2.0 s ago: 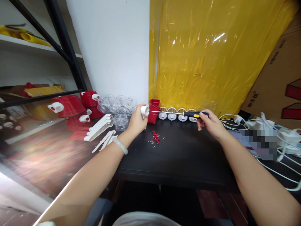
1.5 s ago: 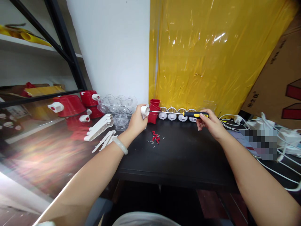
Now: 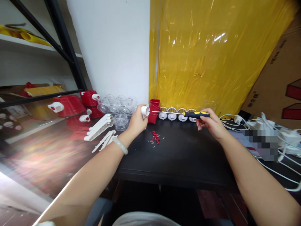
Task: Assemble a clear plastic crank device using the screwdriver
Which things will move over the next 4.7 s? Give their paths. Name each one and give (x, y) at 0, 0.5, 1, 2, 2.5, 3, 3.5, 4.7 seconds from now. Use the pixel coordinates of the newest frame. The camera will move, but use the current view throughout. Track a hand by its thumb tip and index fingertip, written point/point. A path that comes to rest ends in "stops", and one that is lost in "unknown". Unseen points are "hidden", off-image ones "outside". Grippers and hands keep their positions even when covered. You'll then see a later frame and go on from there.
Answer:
right hand: (199, 116)/(202, 114) (200, 113)/(201, 119) (201, 115)/(201, 112) (204, 111)/(200, 118) (201, 114)/(201, 112) (202, 112)/(201, 116) (202, 112)/(200, 115) (201, 114)/(200, 112)

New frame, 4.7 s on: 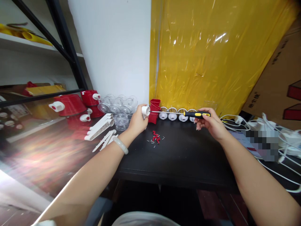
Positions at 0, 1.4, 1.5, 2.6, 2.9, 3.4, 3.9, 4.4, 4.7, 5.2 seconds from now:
right hand: (201, 114)/(201, 112) (198, 118)/(202, 112) (198, 118)/(202, 112) (200, 114)/(200, 113) (199, 116)/(201, 112) (200, 114)/(201, 117) (199, 116)/(200, 111) (199, 114)/(201, 119) (198, 113)/(198, 121) (197, 116)/(198, 113)

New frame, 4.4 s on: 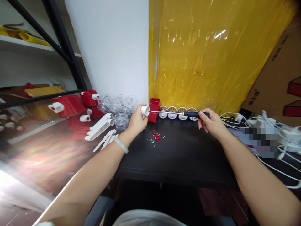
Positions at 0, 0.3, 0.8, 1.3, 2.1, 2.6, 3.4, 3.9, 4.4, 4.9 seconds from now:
right hand: (199, 112)/(201, 117) (198, 111)/(198, 119) (197, 114)/(198, 112) (196, 113)/(197, 113) (196, 112)/(197, 116) (196, 114)/(199, 111) (197, 113)/(199, 114) (199, 111)/(200, 120) (197, 115)/(198, 112) (197, 113)/(199, 116)

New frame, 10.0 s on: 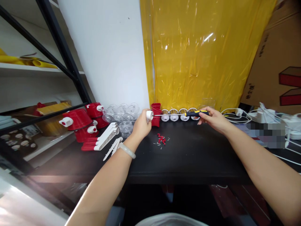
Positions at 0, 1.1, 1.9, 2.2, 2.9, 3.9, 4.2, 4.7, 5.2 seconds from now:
right hand: (199, 114)/(200, 114) (196, 117)/(196, 112) (196, 115)/(197, 120) (197, 112)/(197, 114) (197, 114)/(198, 117) (197, 116)/(197, 115) (197, 114)/(199, 119) (196, 116)/(197, 112) (196, 116)/(196, 114)

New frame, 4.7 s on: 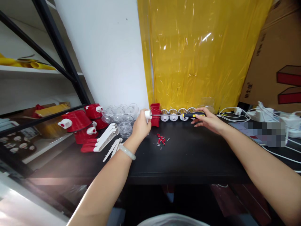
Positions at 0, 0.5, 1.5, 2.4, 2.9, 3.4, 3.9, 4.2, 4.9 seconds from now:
right hand: (195, 116)/(196, 112) (196, 116)/(195, 114) (196, 115)/(197, 110) (197, 110)/(200, 121) (197, 116)/(198, 112) (196, 113)/(199, 118) (197, 113)/(199, 110) (197, 114)/(199, 110) (196, 112)/(198, 116)

